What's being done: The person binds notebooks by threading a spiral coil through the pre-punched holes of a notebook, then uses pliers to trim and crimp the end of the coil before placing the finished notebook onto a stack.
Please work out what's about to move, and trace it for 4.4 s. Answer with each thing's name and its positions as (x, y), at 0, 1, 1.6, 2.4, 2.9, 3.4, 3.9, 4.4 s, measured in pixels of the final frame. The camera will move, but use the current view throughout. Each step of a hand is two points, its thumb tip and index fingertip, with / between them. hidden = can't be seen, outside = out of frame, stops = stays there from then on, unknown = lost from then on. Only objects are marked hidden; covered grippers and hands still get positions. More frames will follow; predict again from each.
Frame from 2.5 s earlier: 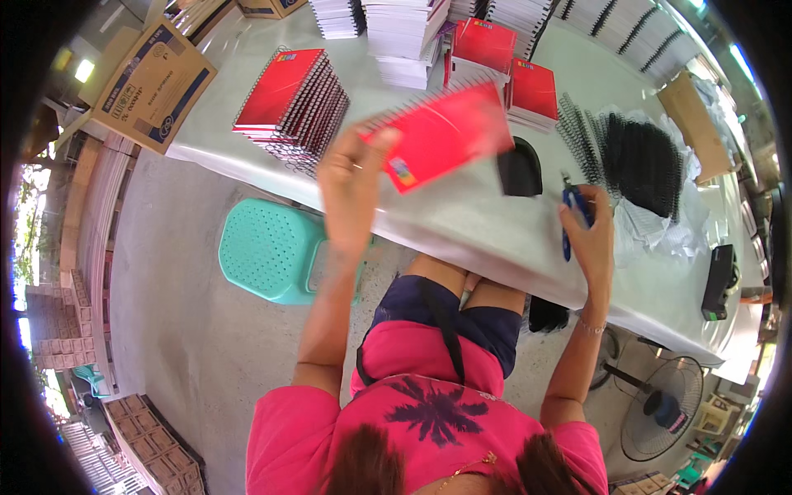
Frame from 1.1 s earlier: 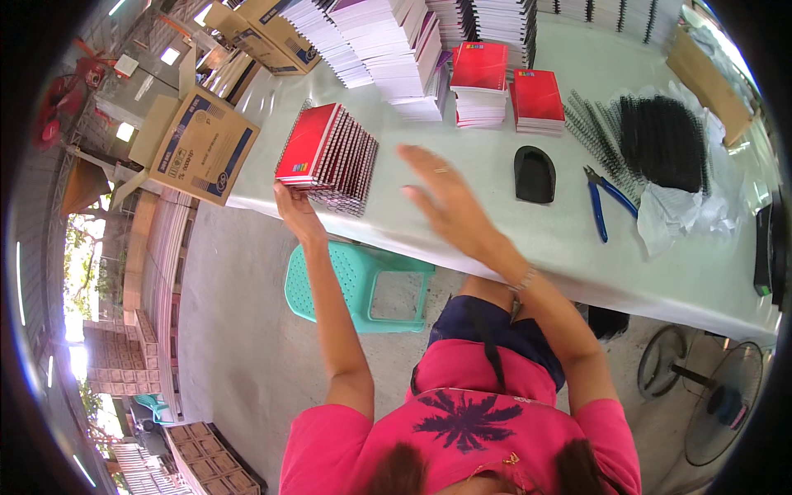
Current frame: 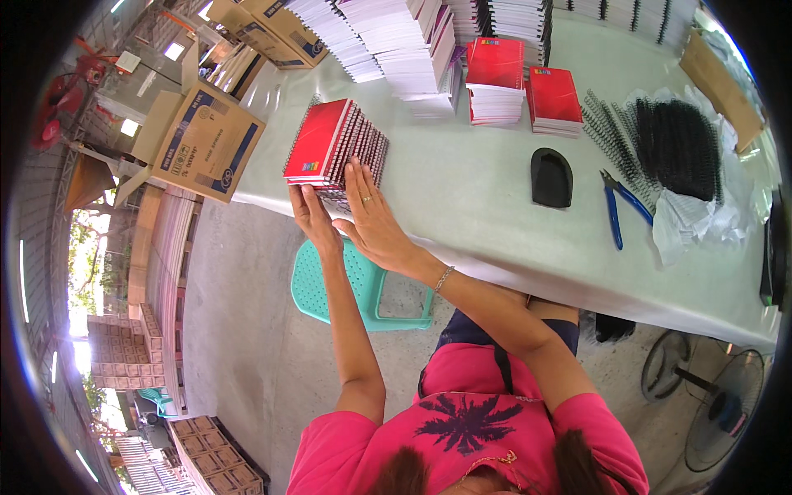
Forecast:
right hand: (332, 223)/(351, 167) (359, 156)/(362, 122) (351, 179)/(372, 135) (360, 99)/(348, 121) (361, 99)/(350, 120) (360, 101)/(348, 121) (359, 168)/(364, 113) (358, 183)/(361, 112)

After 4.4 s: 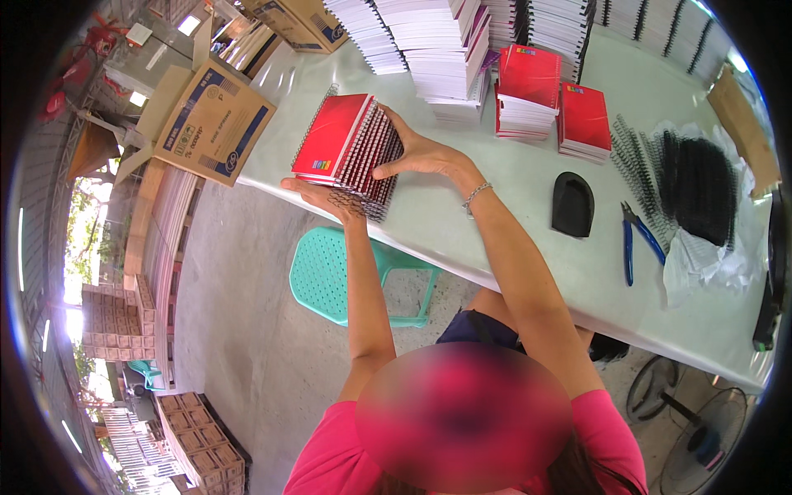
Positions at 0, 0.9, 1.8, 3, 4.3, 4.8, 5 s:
red notebook: (585, 116) (582, 110) (552, 224) (505, 221) (512, 220) (512, 226) (513, 229)
black spiral coil: hidden hidden (743, 211) (614, 251) (595, 257) (589, 267) (588, 273)
left hand: (277, 183)/(307, 156) (327, 231)/(347, 178) (537, 220)/(562, 211) (558, 241)/(532, 218) (551, 236)/(542, 216) (542, 244)/(520, 217) (534, 248)/(520, 222)
right hand: (373, 183)/(381, 106) (593, 127)/(601, 129) (744, 198)/(745, 193) (593, 245)/(590, 225) (579, 243)/(580, 235) (577, 227)/(578, 209) (562, 233)/(563, 197)

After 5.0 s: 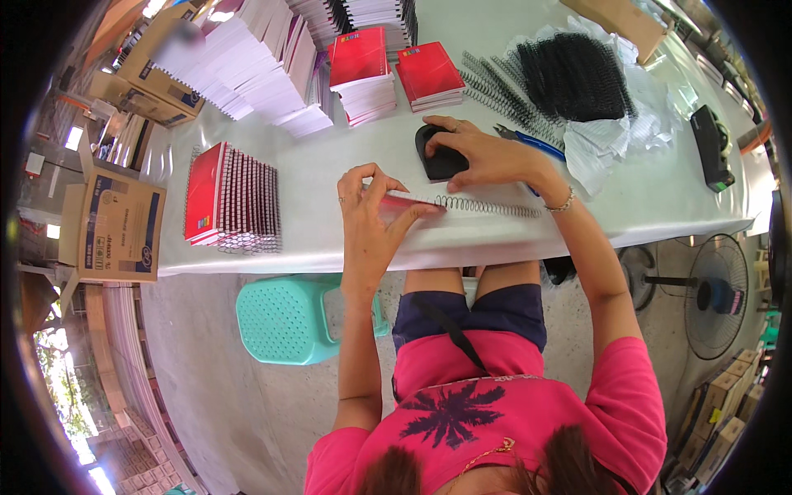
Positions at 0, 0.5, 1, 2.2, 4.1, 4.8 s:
red notebook: (396, 203) (397, 200) (397, 202) (403, 191) (422, 197) (428, 191)
black spiral coil: (488, 207) (488, 207) (488, 218) (463, 203) (451, 200) (438, 178)
black heel-shaped rubber pad: (441, 152) (476, 183) (472, 161) (441, 169) (422, 160) (432, 158)
left hand: (423, 210)/(397, 193) (430, 207)/(393, 192) (424, 209)/(391, 187) (429, 201)/(372, 168) (417, 200)/(377, 149) (417, 187)/(391, 164)
right hand: (447, 184)/(433, 151) (508, 200)/(465, 185) (465, 198)/(466, 161) (451, 188)/(440, 176) (431, 175)/(436, 168) (478, 158)/(487, 124)

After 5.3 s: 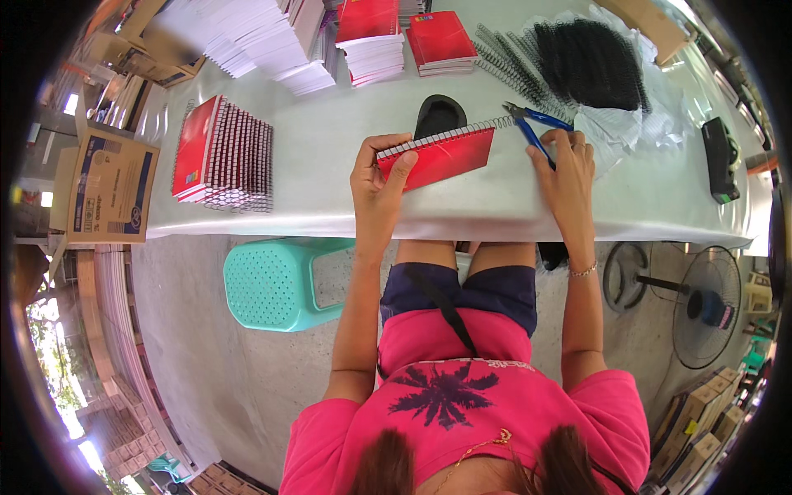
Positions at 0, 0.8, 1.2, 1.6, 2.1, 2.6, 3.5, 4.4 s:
red notebook: (438, 157) (445, 160) (443, 162) (440, 156) (201, 99) (163, 146) (199, 148) (191, 143)
black spiral coil: (448, 134) (454, 143) (452, 143) (445, 133) (161, 97) (168, 130) (216, 142) (207, 140)
blue-handled pliers: (535, 127) (423, 211) (415, 212) (415, 221) (510, 123) (506, 122) (506, 123) (522, 130)
left hand: (410, 150)/(407, 141) (416, 165)/(420, 146) (416, 164)/(419, 148) (410, 163)/(410, 149) (161, 130)/(159, 122) (141, 94)/(163, 94) (232, 111)/(223, 97) (310, 152)/(304, 116)
right hand: (537, 152)/(547, 130) (438, 236)/(438, 182) (431, 234)/(423, 188) (443, 218)/(416, 204) (509, 145)/(515, 109) (505, 146)/(512, 109) (505, 146)/(514, 109) (470, 45)/(481, 46)

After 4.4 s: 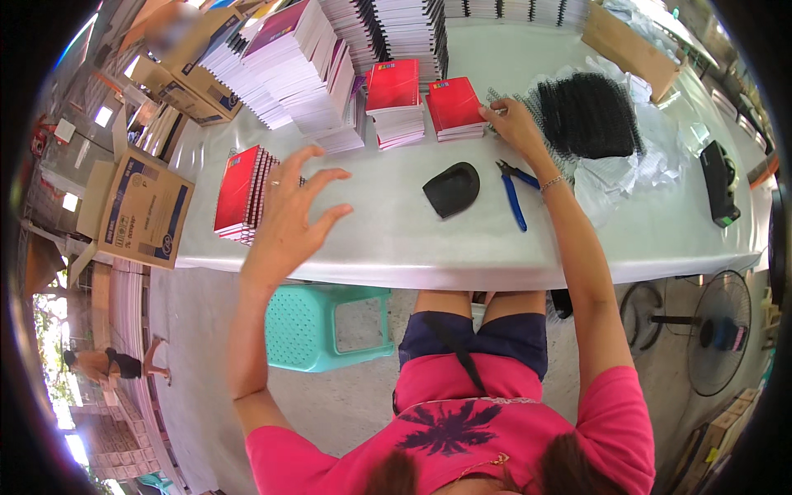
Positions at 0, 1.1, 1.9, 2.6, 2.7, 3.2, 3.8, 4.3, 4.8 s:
red notebook: (454, 104) (477, 181) (405, 224) (406, 226) (400, 228) (405, 224) stops
black spiral coil: hidden hidden (630, 132) (657, 101) (646, 92) (539, 189) (502, 208) (499, 213) (492, 217)
left hand: (342, 208)/(338, 176) (462, 179)/(471, 157) (408, 230)/(409, 212) (453, 231)/(422, 218) (448, 230)/(418, 219) (449, 225)/(421, 214) stops
right hand: (480, 108)/(489, 108) (514, 167)/(506, 152) (627, 117)/(629, 117) (654, 97)/(649, 94) (653, 94)/(640, 87) (531, 172)/(509, 152) (489, 212)/(472, 199) (483, 222)/(468, 208) (478, 218)/(465, 210)

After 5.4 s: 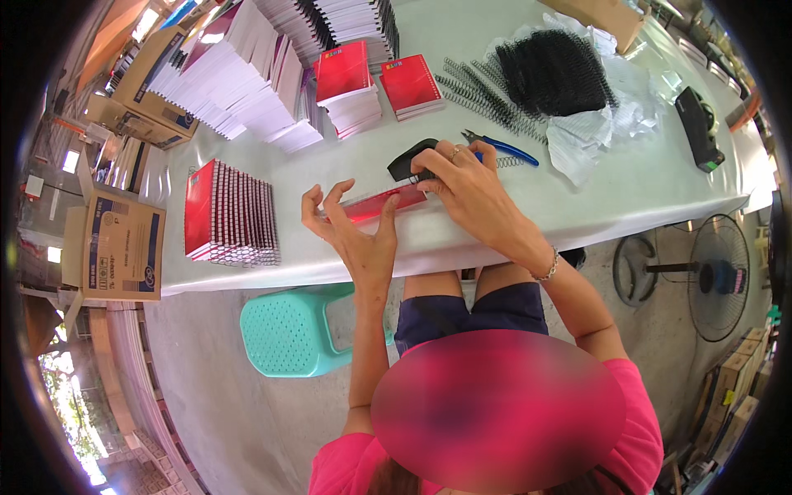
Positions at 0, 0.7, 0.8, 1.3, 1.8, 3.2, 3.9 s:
red notebook: (376, 205) (366, 219) (366, 221) (373, 220) (375, 216) (383, 221) (391, 221)
black spiral coil: (470, 170) (448, 207) (455, 222) (462, 228) (454, 202) (450, 247) (448, 235)
black heel-shaped rubber pad: (413, 161) (419, 168) (422, 166) (417, 181) (425, 171) (417, 224) (408, 207)
left hand: (395, 196)/(349, 183) (379, 220)/(339, 205) (379, 224)/(339, 206) (387, 224)/(339, 200) (389, 218)/(342, 197) (396, 224)/(356, 199) (401, 225)/(362, 199)
right hand: (425, 183)/(421, 170) (414, 183)/(421, 154) (412, 198)/(421, 156) (425, 182)/(415, 180) (420, 184)/(425, 179) (441, 234)/(420, 220) (429, 218)/(413, 208)

